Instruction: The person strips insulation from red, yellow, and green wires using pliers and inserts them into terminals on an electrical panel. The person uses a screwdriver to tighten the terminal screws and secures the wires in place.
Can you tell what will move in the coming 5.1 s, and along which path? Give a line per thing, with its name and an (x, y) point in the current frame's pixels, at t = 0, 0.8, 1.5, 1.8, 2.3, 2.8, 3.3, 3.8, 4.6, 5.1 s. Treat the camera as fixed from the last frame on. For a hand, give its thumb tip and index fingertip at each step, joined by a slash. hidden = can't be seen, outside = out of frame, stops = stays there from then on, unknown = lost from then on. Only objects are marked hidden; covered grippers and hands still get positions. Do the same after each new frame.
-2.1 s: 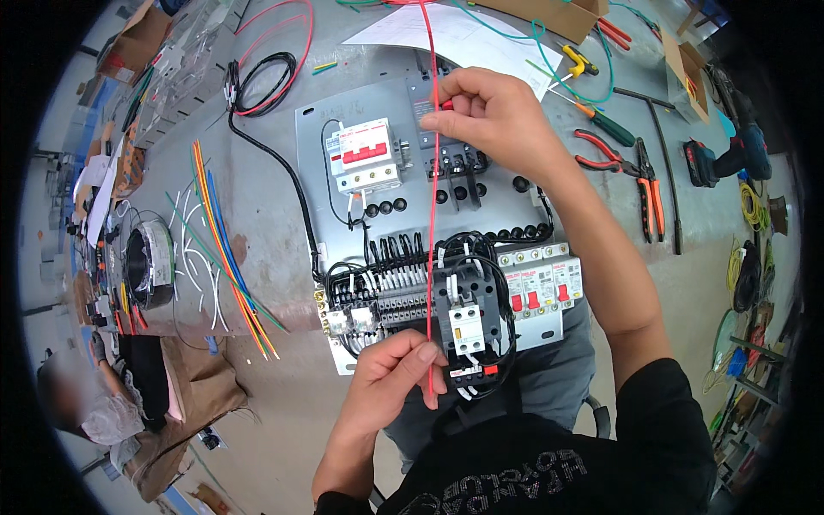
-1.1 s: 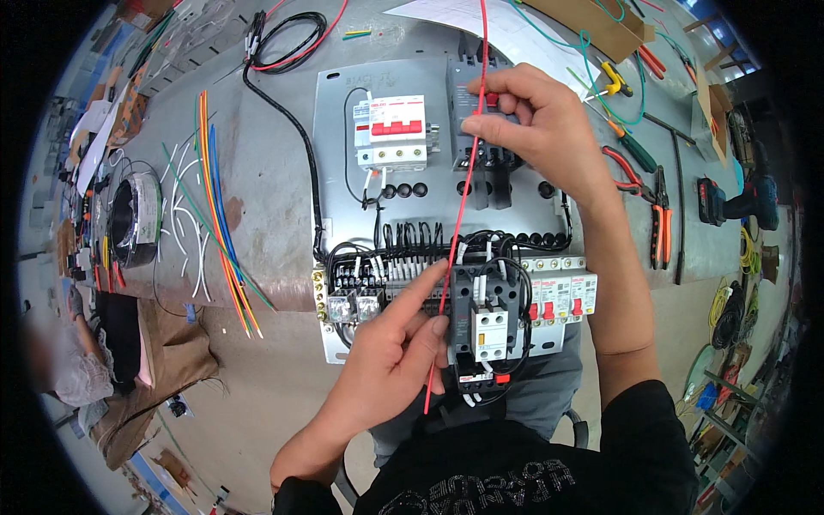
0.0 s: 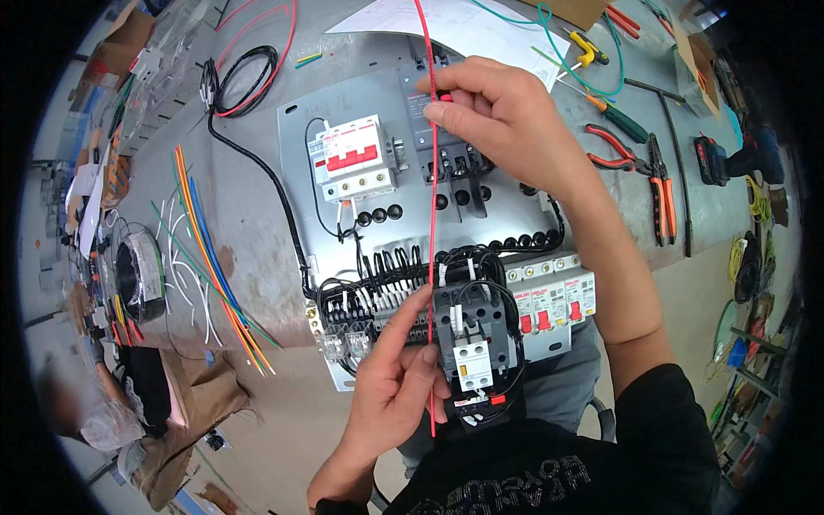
length of red wire: (431, 264) (432, 269) (431, 273) (431, 271) (432, 264) (432, 263) (432, 261) (431, 258) (404, 284) (379, 364)
left hand: (432, 354)/(423, 292) (433, 359)/(426, 291) (427, 353)/(427, 279) (429, 359)/(424, 282) (431, 355)/(426, 282) (432, 355)/(425, 280) (432, 354)/(424, 282) (434, 352)/(425, 284) (397, 327)/(397, 258) (393, 91)/(450, 129)
right hand: (439, 115)/(438, 93) (437, 108)/(439, 95) (437, 106)/(431, 87) (435, 106)/(435, 94) (434, 91)/(442, 92) (434, 92)/(448, 97) (436, 85)/(443, 88) (436, 79)/(443, 86) (442, 13)/(435, 35) (437, 64)/(426, 91)

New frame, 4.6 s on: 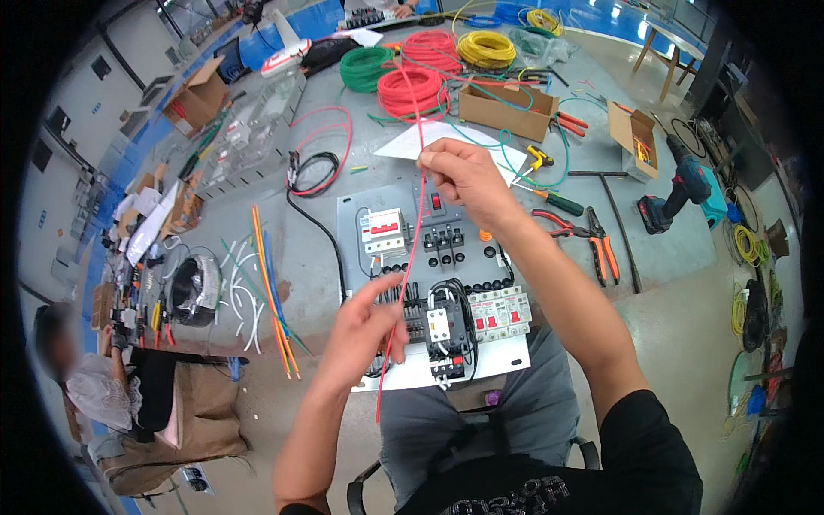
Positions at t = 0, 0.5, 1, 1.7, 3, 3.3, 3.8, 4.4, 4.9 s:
length of red wire: (404, 283) (385, 334) (386, 352) (389, 361) (372, 409) (397, 425) (481, 429) (392, 399) (257, 275)
orange-and-black wire stripper: (601, 245) (601, 245) (598, 243) (567, 220) (578, 197) (608, 233) stops
left hand: (398, 308)/(402, 279) (403, 191)/(423, 205) (410, 218)/(425, 234) (421, 237)/(439, 245) (386, 272)/(408, 275) (345, 308)/(371, 305) (416, 312)/(446, 307) (200, 209)/(213, 209) (126, 155)/(140, 138)
right hand: (424, 158)/(423, 168) (418, 181)/(415, 191) (582, 246)/(603, 240) (555, 222)/(536, 225) (568, 216)/(585, 208) (555, 252)/(568, 237) (444, 359)/(434, 371) (493, 472)/(495, 459) (541, 307)/(562, 272)

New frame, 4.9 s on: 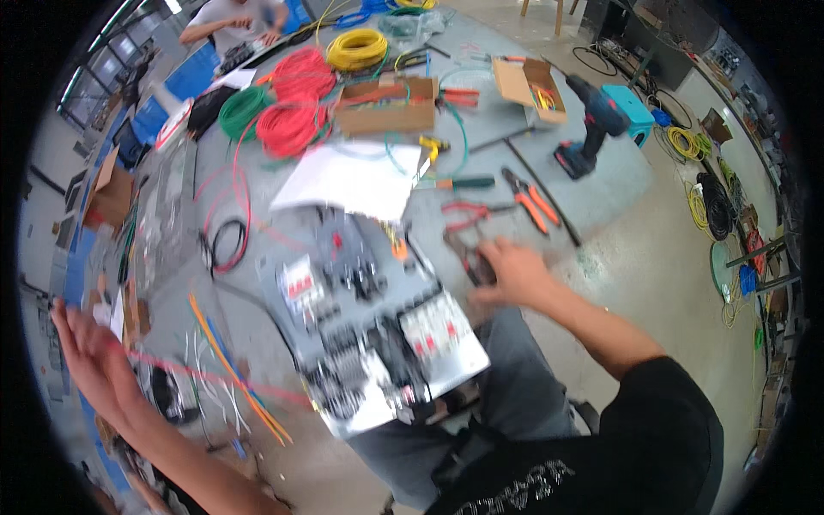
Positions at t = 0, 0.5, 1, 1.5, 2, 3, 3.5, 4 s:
length of red wire: (206, 375) (126, 359) (565, 121) (760, 169) (778, 169) (581, 28) (583, 29) (441, 2)
dark-handled cable cutters: (471, 260) (495, 271) (625, 77) (766, 136) hidden (614, 44) (493, 44) (470, 45)
left hand: (61, 322)/(63, 302) (159, 177)/(187, 174) (604, 116)/(536, 51) (768, 179)/(750, 168) (776, 176)/(776, 193) (638, 57)/(630, 60) (613, 35)/(608, 35) (491, 7)/(496, 8)
right hand: (478, 295)/(487, 253) (497, 293)/(487, 281) (618, 130)/(584, 152) (760, 147)/(750, 146) (786, 161)/(785, 162) (610, 49)/(607, 56) (521, 51)/(502, 49) (507, 22)/(509, 26)

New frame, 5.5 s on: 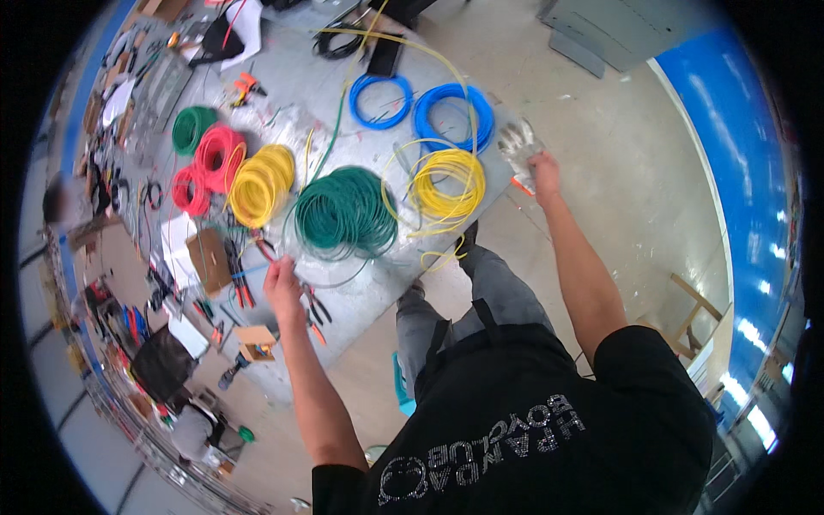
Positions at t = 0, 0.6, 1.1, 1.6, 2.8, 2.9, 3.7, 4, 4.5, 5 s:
length of red wire: (282, 236) (330, 254) (330, 248) (319, 253) (206, 316) (204, 313) (260, 236) (277, 243) (324, 183) (353, 253)
white work glove with orange cuff: (520, 152) (445, 283) (445, 287) (423, 236) (441, 232) (439, 238) (404, 262) (409, 266) (395, 263) (392, 220)
long green wire: (328, 283) (328, 283) (321, 292) (298, 305) (240, 432) (235, 437) (269, 417) (286, 393) (246, 363) (291, 377)
loose coil of thin yellow wire: (449, 184) (449, 184) (449, 184) (449, 184) (428, 188) (424, 192) (426, 202) (426, 199) (422, 202) (427, 186)
left hand: (286, 257)/(290, 264) (372, 274)/(374, 283) (377, 264)/(383, 270) (349, 280)/(359, 281) (241, 343)/(251, 343) (242, 340)/(253, 340) (302, 291)/(306, 286) (292, 291)/(293, 282) (365, 240)/(380, 235) (352, 309)/(360, 309)
right hand: (532, 162)/(528, 156) (453, 281)/(446, 267) (432, 271)/(443, 271) (416, 225)/(425, 221) (442, 208)/(451, 191) (438, 216)/(447, 200) (415, 224)/(403, 226) (404, 229)/(398, 227) (388, 220)/(375, 229) (388, 189)/(371, 194)

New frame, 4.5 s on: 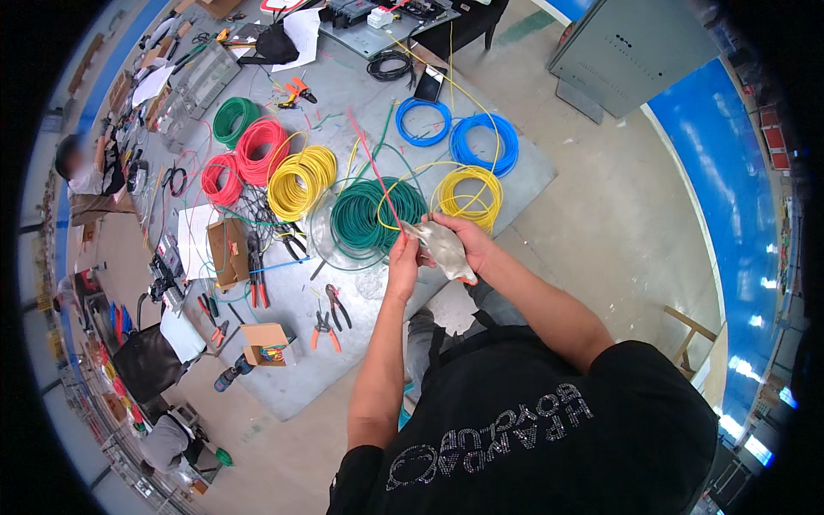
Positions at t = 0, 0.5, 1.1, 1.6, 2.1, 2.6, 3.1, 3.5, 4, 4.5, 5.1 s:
length of red wire: (379, 176) (391, 250) (350, 256) (192, 360) (172, 248) (164, 243) (230, 307) (325, 358) (327, 368) (366, 466) (294, 455)
white work glove with orange cuff: (443, 250) (439, 215) (429, 204) (439, 208) (345, 299) (366, 371) (385, 343) (339, 354) (333, 374) (305, 249) (309, 418)
long green wire: (348, 268) (403, 279) (390, 296) (284, 314) (326, 309) (334, 338) (378, 322) (338, 348) (338, 379) (344, 418) (323, 437)
left hand: (412, 232)/(424, 231) (386, 304)/(392, 308) (364, 321)/(370, 329) (239, 389)/(253, 390) (220, 314)/(236, 320) (212, 295)/(228, 296) (271, 349)/(279, 327) (382, 410)/(390, 401) (362, 419)/(361, 411) (380, 501)/(382, 499) (346, 481)/(348, 476)
right hand: (437, 213)/(425, 219) (435, 189)/(420, 192) (434, 180)/(420, 186) (436, 179)/(428, 189) (358, 264)/(349, 270) (394, 352)/(365, 337) (397, 330)/(382, 314) (352, 335)/(336, 324) (333, 345)/(319, 352) (308, 221)/(308, 228) (311, 395)/(307, 400)

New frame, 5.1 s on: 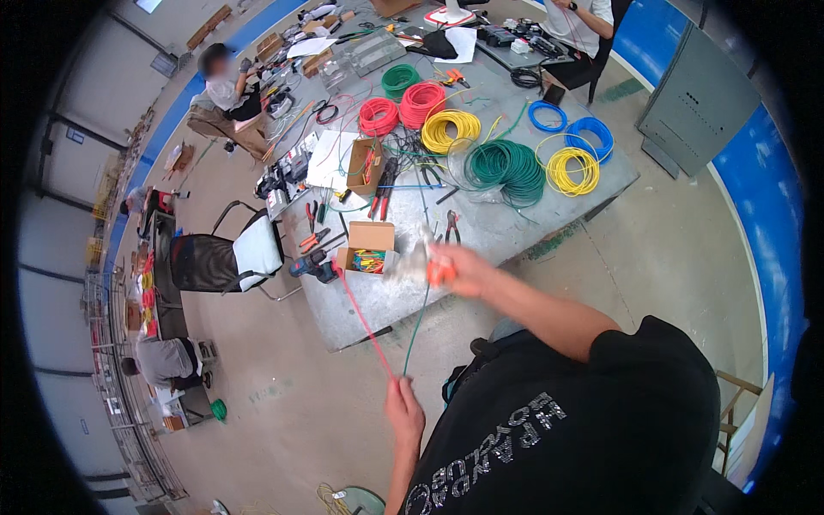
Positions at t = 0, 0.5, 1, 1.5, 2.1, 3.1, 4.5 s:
length of red wire: (364, 323) (427, 328) (361, 305) (380, 199) (360, 198) (374, 194) (362, 248)
white work glove with orange cuff: (418, 265) (502, 152) (509, 190) (537, 138) stops
long green wire: (426, 286) (482, 253) (391, 242) (417, 180) (389, 190) (376, 186) (368, 196)
left hand: (409, 379)/(412, 377) (430, 391)/(432, 394) (417, 353)/(426, 356) (428, 240)/(441, 243) (392, 251)/(406, 258) (371, 229)/(400, 245) (355, 197)/(371, 198)
right hand: (434, 239)/(426, 247) (518, 131)/(508, 140) (519, 162)/(514, 172) (437, 197)/(434, 208) (383, 205)/(385, 209) (374, 209)/(384, 215) (360, 283)/(366, 284)

